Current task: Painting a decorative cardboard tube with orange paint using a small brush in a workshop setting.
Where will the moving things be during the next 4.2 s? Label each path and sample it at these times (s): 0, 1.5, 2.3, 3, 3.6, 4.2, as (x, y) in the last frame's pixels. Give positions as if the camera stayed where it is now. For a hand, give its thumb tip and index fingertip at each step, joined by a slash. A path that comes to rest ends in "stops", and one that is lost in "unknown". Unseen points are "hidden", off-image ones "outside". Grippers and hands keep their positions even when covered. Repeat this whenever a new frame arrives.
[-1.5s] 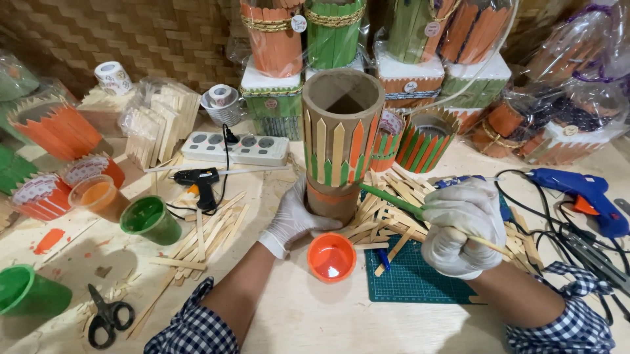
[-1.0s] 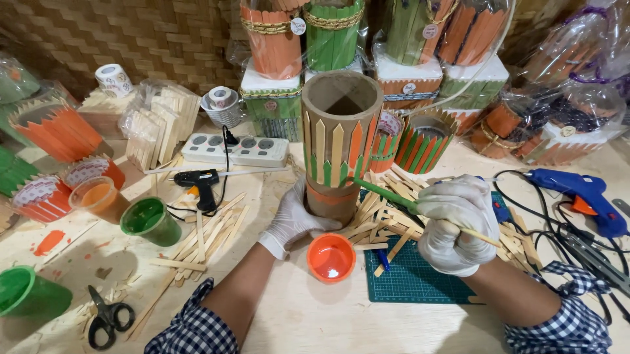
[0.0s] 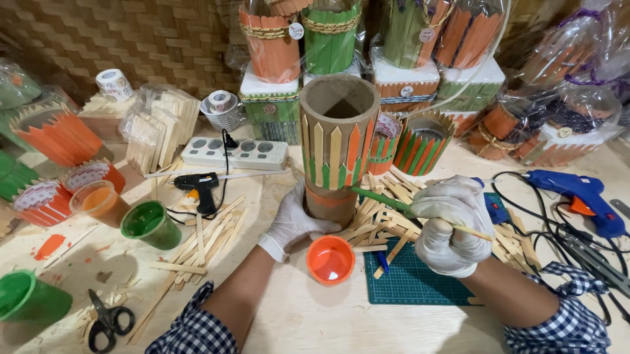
green-handled paintbrush: (408, 208) (411, 207) (419, 201) (424, 199) (427, 206) (432, 203)
right hand: (432, 228)/(415, 212) (438, 231)/(418, 212) (455, 239)/(433, 211) (465, 237)/(440, 208) (468, 244)/(441, 218) (475, 243)/(446, 213)

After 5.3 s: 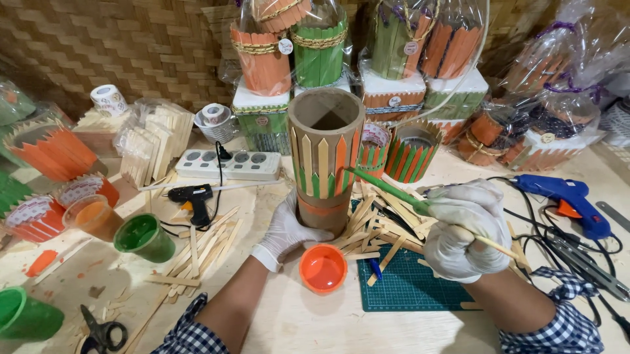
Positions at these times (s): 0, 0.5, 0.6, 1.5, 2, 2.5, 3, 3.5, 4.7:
green-handled paintbrush: (418, 205) (411, 207) (412, 203) (401, 212) (406, 210) (501, 204) (401, 247) (374, 259) (376, 240)
right hand: (458, 238)/(433, 217) (445, 239)/(425, 215) (450, 240)/(427, 214) (432, 241)/(410, 216) (435, 236)/(418, 214) (575, 255)/(547, 223) (439, 235)/(415, 238) (399, 255)/(384, 253) (406, 222)/(389, 228)

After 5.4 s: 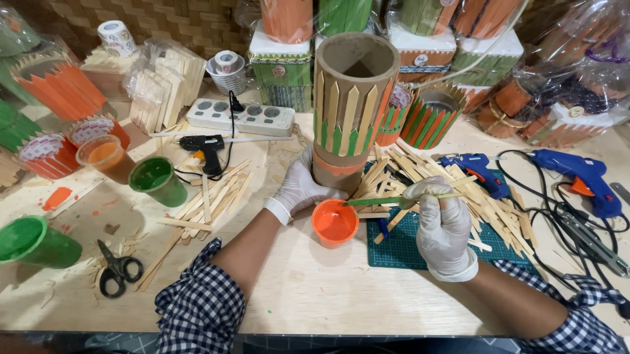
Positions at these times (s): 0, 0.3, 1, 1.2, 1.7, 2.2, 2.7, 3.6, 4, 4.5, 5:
green-handled paintbrush: (399, 200) (421, 185) (448, 165) (442, 163) (445, 171) (423, 174) (424, 180) (421, 181) (417, 177) (417, 178) (422, 179)
left hand: (347, 193)/(333, 150) (345, 186)/(329, 141) (333, 162)/(336, 141) (316, 142)/(341, 139) (346, 192)/(332, 148) stops
right hand: (426, 195)/(409, 197) (471, 173)/(443, 176) (489, 184)/(523, 192) (476, 181)/(510, 191) (483, 194)/(507, 192) (447, 184)/(432, 171) (447, 198)/(428, 186) (440, 197)/(426, 184) (438, 189)/(423, 178) (435, 191)/(422, 181) (446, 194)/(428, 182)

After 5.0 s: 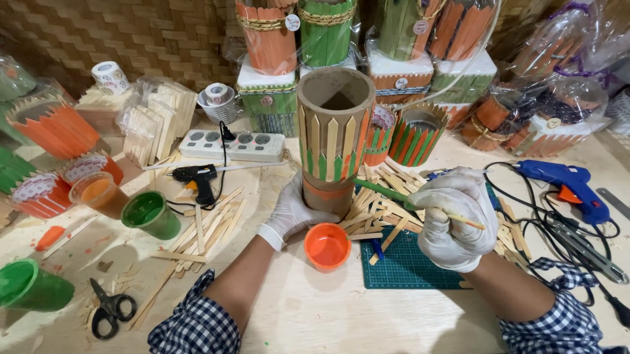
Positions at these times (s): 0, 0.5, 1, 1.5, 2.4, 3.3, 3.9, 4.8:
green-handled paintbrush: (408, 201) (416, 200) (418, 193) (409, 195) (418, 192) (421, 198) (430, 198) (424, 195)
right hand: (431, 214)/(414, 202) (440, 220)/(423, 203) (447, 223)/(427, 199) (428, 215)/(414, 195) (443, 223)/(424, 196) (459, 233)/(433, 205) (467, 235)/(441, 204) (461, 232)/(435, 203)

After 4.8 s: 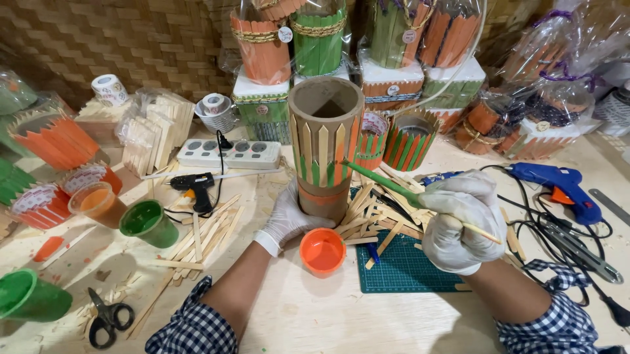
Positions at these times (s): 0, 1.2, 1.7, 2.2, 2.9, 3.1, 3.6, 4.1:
green-handled paintbrush: (413, 198) (436, 194) (523, 158) (574, 140) outside (608, 63) (402, 214) (345, 227)
left hand: (339, 224)/(320, 177) (335, 220)/(318, 180) (326, 224)/(307, 168) (234, 158)/(194, 131) (198, 118)/(189, 100) (296, 173)/(290, 137) (327, 210)/(317, 162) (337, 225)/(324, 173)
right hand: (448, 232)/(425, 206) (475, 235)/(449, 202) (542, 205)/(560, 181) (571, 201)/(576, 163) outside outside/(626, 66) (431, 186)/(408, 203) (350, 216)/(346, 223)

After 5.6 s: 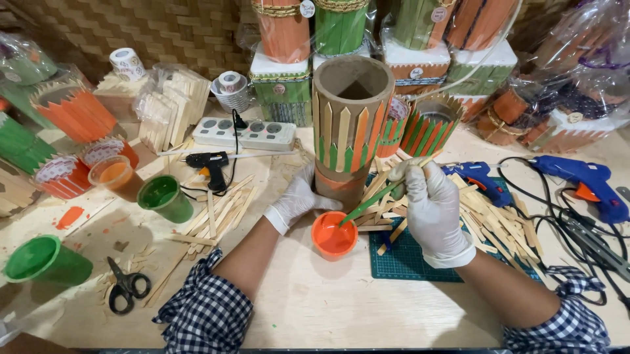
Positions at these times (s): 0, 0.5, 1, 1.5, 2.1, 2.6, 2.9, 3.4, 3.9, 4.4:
green-handled paintbrush: (382, 194) (456, 148) (462, 128) (451, 145) (452, 153) (464, 150) (450, 154) (460, 154) (445, 155) (452, 154)
right hand: (414, 163)/(396, 179) (513, 139)/(484, 140) (524, 128)/(496, 126) (504, 145)/(480, 141) (507, 149)/(479, 147) (520, 157)/(489, 149) (503, 154)/(476, 151) (514, 160)/(483, 152) (490, 157)/(465, 151) (499, 163)/(472, 155)

